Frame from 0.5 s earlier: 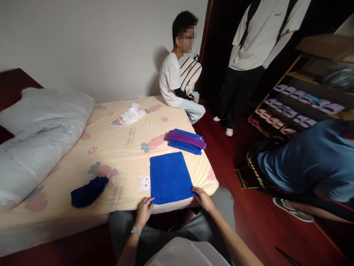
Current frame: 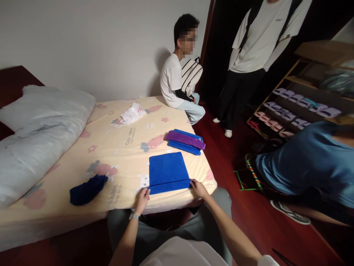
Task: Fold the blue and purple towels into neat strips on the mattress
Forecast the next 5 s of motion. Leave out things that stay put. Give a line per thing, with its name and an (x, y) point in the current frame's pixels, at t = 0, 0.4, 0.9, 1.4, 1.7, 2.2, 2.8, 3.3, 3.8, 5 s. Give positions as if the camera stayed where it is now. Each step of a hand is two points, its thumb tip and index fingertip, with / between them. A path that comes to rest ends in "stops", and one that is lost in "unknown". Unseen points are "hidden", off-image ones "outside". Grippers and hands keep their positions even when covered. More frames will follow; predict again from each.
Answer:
plain blue towel: (168, 174) (168, 173) (168, 173) (168, 172) (168, 170) (169, 176) (168, 176) (168, 172) (168, 171) (167, 165)
left hand: (150, 189)/(150, 194) (150, 187)/(151, 187) (150, 192)/(153, 185) (151, 191)/(154, 185) (148, 185)/(149, 183) (150, 187)/(151, 187) (150, 194)/(154, 185) (150, 180)/(150, 181) (149, 179)/(150, 175) (151, 164)/(149, 163)
right hand: (191, 181)/(189, 182) (191, 180)/(190, 179) (191, 181)/(190, 178) (189, 184)/(185, 179) (191, 178)/(188, 176) (190, 182)/(188, 178) (191, 189)/(185, 182) (189, 175)/(187, 174) (189, 174)/(187, 169) (184, 161)/(185, 162)

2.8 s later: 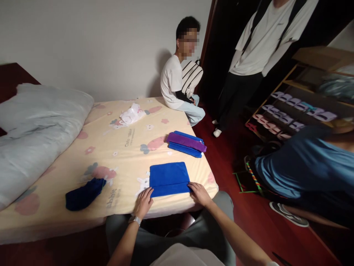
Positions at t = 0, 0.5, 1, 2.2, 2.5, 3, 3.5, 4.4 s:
plain blue towel: (169, 180) (169, 175) (169, 174) (168, 168) (167, 167) (168, 163) (170, 173) (171, 176)
left hand: (150, 198)/(154, 189) (150, 184)/(151, 184) (149, 183)/(151, 179) (151, 166)/(150, 166) (154, 172)/(155, 166) (151, 169)/(154, 164) (170, 183)/(169, 180) (169, 185)/(168, 179)
right hand: (192, 193)/(187, 185) (190, 178)/(188, 178) (190, 177)/(189, 173) (185, 164)/(186, 164) (185, 167)/(183, 163) (184, 161)/(181, 157) (172, 167)/(168, 159) (173, 174)/(168, 163)

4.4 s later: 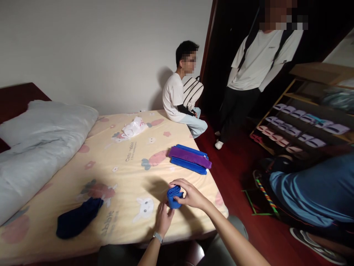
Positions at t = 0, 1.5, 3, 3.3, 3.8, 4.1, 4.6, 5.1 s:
plain blue towel: (175, 197) (178, 199) (189, 153) stops
blue towel with green trim: (79, 218) (79, 218) (79, 218) (78, 218) (121, 203) (166, 220) (168, 226) (172, 250)
left hand: (172, 208)/(171, 200) (160, 213)/(156, 202) (104, 213)/(97, 210) (93, 203)/(82, 203) (121, 204)/(120, 206) (155, 213)/(154, 216) (164, 227)/(160, 233) (169, 238)/(167, 230)
right hand: (177, 198)/(170, 185) (181, 199)/(177, 188) unknown

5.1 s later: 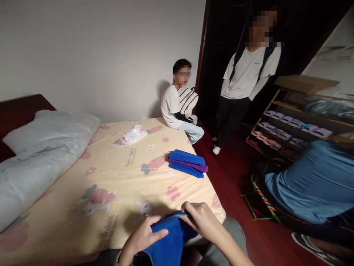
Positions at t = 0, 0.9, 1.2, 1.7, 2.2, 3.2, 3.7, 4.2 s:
blue towel with green trim: (169, 238) (171, 223) (173, 217) (167, 214) (164, 214) (172, 192) (178, 216) (163, 201)
left hand: (167, 232)/(165, 226) (172, 218)/(168, 190) (180, 210)/(180, 203) (175, 214)/(170, 217) (173, 190)/(175, 186) (142, 224)/(141, 209) unknown
right hand: (179, 216)/(182, 215) (189, 199)/(189, 201) (186, 200)/(186, 203) (180, 182)/(174, 181) (171, 190)/(172, 191) (205, 170)/(200, 171) (238, 193)/(234, 194) (198, 172)/(199, 177)

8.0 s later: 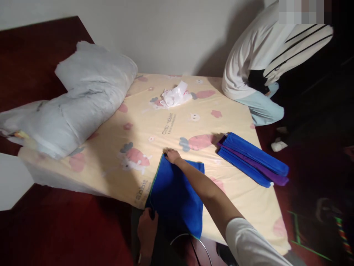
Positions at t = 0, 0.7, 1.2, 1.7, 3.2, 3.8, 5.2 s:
blue towel with green trim: (176, 197) (175, 191) (190, 195) (244, 219) (206, 201) (205, 192) (206, 185)
left hand: (155, 211)/(153, 211) (199, 230)/(195, 218) (165, 235)/(169, 229) (161, 181)/(164, 176) (168, 215)/(172, 211) (171, 195)/(170, 196) (174, 188)/(172, 190)
right hand: (166, 157)/(164, 151) (201, 163)/(201, 163) (233, 173)/(225, 173) (351, 227)/(325, 211) (253, 246)/(245, 240) (248, 220)/(243, 216) (247, 205)/(241, 205)

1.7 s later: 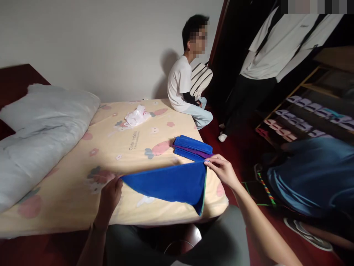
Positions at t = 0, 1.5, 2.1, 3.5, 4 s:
blue towel with green trim: (173, 183) (171, 194) (169, 188) (169, 181) (169, 182)
left hand: (120, 181)/(124, 178) (142, 220)/(146, 215) (142, 201)/(142, 203) (143, 193)/(143, 196) (144, 196)/(147, 188)
right hand: (207, 164)/(205, 162) (204, 212)/(201, 211) (200, 196)/(199, 195) (197, 185)/(196, 187) (197, 188)/(194, 181)

